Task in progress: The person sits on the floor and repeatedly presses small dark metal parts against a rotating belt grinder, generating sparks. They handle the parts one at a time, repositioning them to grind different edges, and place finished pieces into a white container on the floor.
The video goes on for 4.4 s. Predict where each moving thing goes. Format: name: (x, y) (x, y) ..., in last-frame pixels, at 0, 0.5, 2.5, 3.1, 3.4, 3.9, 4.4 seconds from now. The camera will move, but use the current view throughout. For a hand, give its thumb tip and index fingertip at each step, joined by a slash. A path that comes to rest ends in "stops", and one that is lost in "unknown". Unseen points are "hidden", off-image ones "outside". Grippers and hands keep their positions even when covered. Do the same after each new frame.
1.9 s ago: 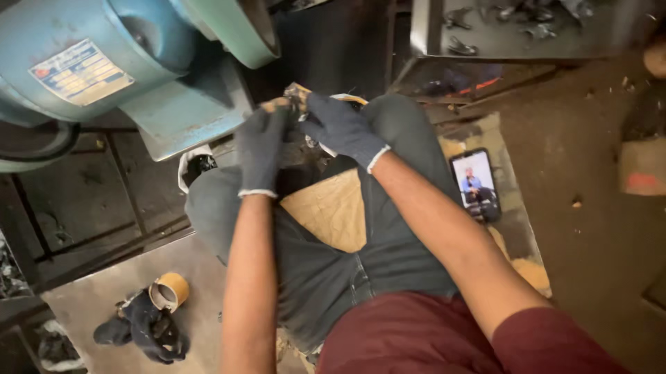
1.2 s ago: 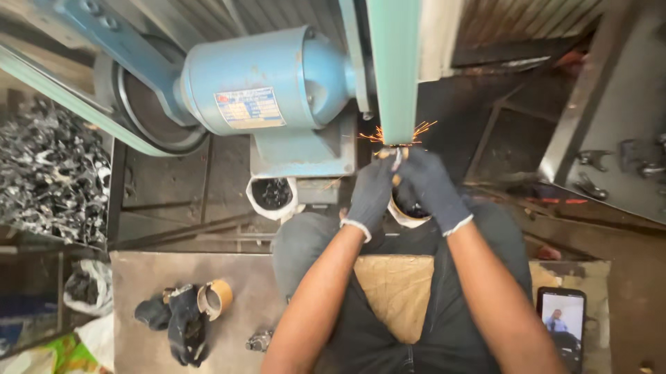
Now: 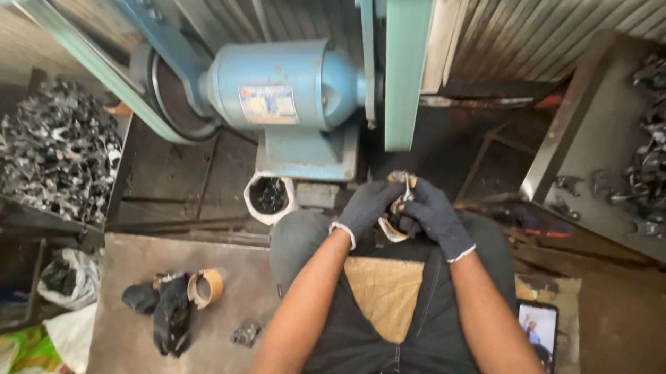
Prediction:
small forked metal part: (407, 188) (412, 168) hidden hidden hidden hidden hidden
small forked metal part: (567, 184) hidden hidden (403, 169) (391, 165) (413, 169) (426, 185)
left hand: (398, 189)/(398, 200) (402, 173)/(404, 169) unknown
right hand: (402, 205)/(395, 178) (405, 179)/(400, 167) (378, 179)/(381, 168) (416, 182)/(412, 180) (398, 170)/(397, 168) (422, 171)/(422, 169) (431, 193)/(439, 186)

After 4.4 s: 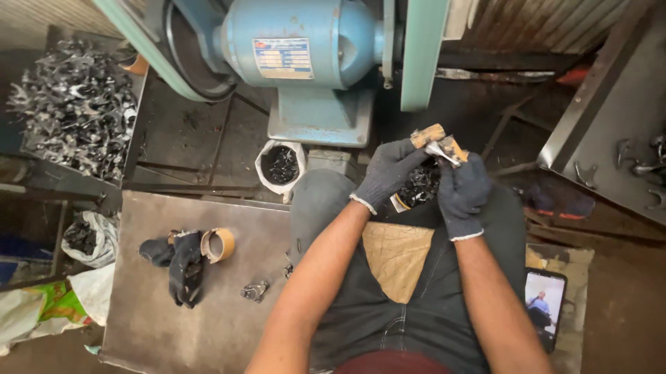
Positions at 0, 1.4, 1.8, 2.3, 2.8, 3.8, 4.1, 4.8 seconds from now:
small forked metal part: (439, 152) (430, 148) (429, 149) (415, 144) (416, 136) (426, 141) (415, 135) (425, 135)
left hand: (428, 151)/(435, 146) (420, 151)/(419, 146) (418, 148)/(419, 146) (413, 140)/(414, 139) (409, 135)/(406, 149) (417, 146)/(413, 150) (410, 136)/(402, 145) (414, 145)/(411, 142)
right hand: (444, 160)/(452, 152) (438, 152)/(445, 144) (436, 160)/(450, 160) (424, 151)/(429, 153) (424, 142)/(424, 146) (429, 152)/(434, 147) (420, 145)/(419, 141) (431, 140)/(426, 143)

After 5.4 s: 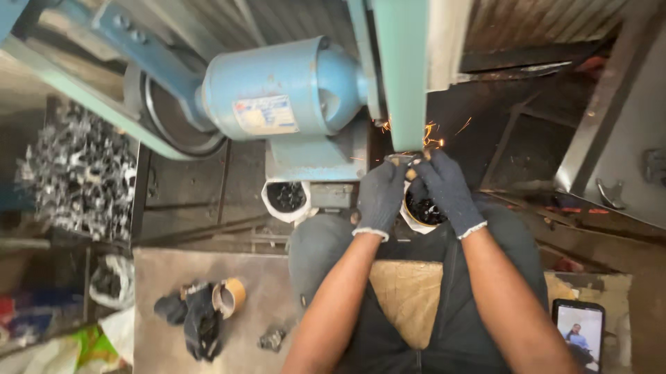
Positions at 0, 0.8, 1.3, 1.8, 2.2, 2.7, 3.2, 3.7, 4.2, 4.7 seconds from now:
small forked metal part: (407, 158) (448, 148) (433, 160) (418, 171) (422, 154) (416, 160) (423, 181) (423, 157) (438, 159) (446, 147)
left hand: (405, 165)/(397, 175) (442, 160)/(441, 162) (396, 189)/(399, 180) (423, 179)/(425, 171) (422, 168)/(420, 168) (406, 166)/(399, 179) (414, 178)/(420, 184) (413, 167)/(419, 166) (423, 172)/(422, 174) (422, 177)/(426, 162)
right hand: (420, 163)/(417, 164) (461, 153)/(456, 149) (348, 187)/(346, 162) (426, 186)/(416, 175) (422, 165)/(414, 155) (411, 175)/(406, 159) (421, 197)/(411, 170) (420, 173)/(414, 155) (439, 164)/(444, 145) (457, 155)/(458, 141)

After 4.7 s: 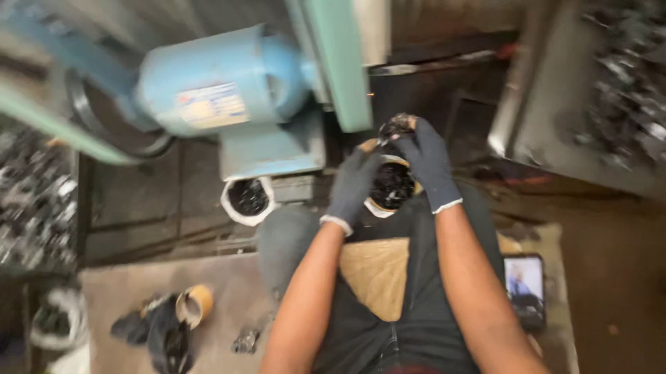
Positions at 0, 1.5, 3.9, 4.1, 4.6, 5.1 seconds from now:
small forked metal part: hidden (352, 146) (371, 135) (377, 150) (356, 147) (373, 142)
left hand: (376, 160)/(378, 146) (346, 150)/(346, 161) (361, 149)/(358, 150) (358, 157)/(353, 151) (351, 157)/(345, 165) (370, 150)/(365, 162)
right hand: (405, 136)/(404, 122) (365, 148)/(367, 148) (372, 160)/(372, 144) (368, 154)/(366, 156) (369, 154)/(371, 148) (386, 143)/(383, 141)

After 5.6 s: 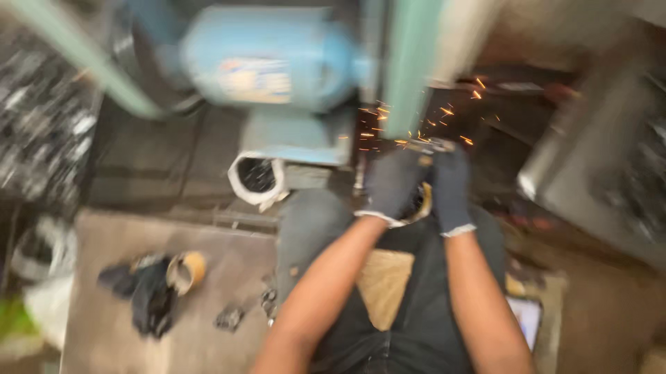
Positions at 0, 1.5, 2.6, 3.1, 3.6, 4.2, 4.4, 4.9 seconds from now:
small forked metal part: (434, 148) (407, 158) (395, 151) (414, 153) (425, 128) hidden hidden hidden
small forked metal part: hidden hidden hidden hidden hidden hidden (602, 174) (404, 167)
left hand: (416, 161)/(415, 156) (397, 165)/(394, 163) (388, 159)/(394, 160) (401, 165)/(398, 170) (409, 160)/(415, 152) (422, 207)/(413, 203) (436, 197)/(428, 191) (395, 179)/(387, 158)
right hand: (438, 151)/(432, 143) (400, 176)/(398, 150) (394, 159)/(388, 150) (415, 163)/(416, 144) (424, 129)/(420, 119) (637, 179)/outside (599, 174)/(628, 166) (410, 178)/(407, 172)

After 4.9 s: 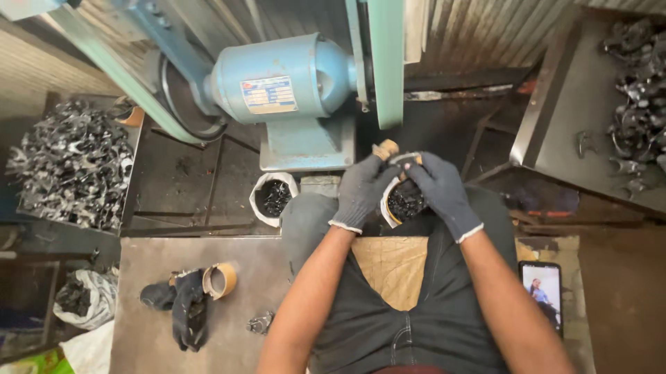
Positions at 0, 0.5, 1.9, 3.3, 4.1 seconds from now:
small forked metal part: (404, 160) (386, 155) (421, 155) (402, 159) (395, 150)
left hand: (397, 170)/(388, 156) (377, 157)/(372, 168) (415, 160)/(407, 161) (394, 163)/(391, 160) (393, 152)/(389, 160)
right hand: (411, 169)/(408, 165) (394, 158)/(396, 158) (427, 159)/(426, 150) (407, 160)/(405, 157) (403, 151)/(404, 148)

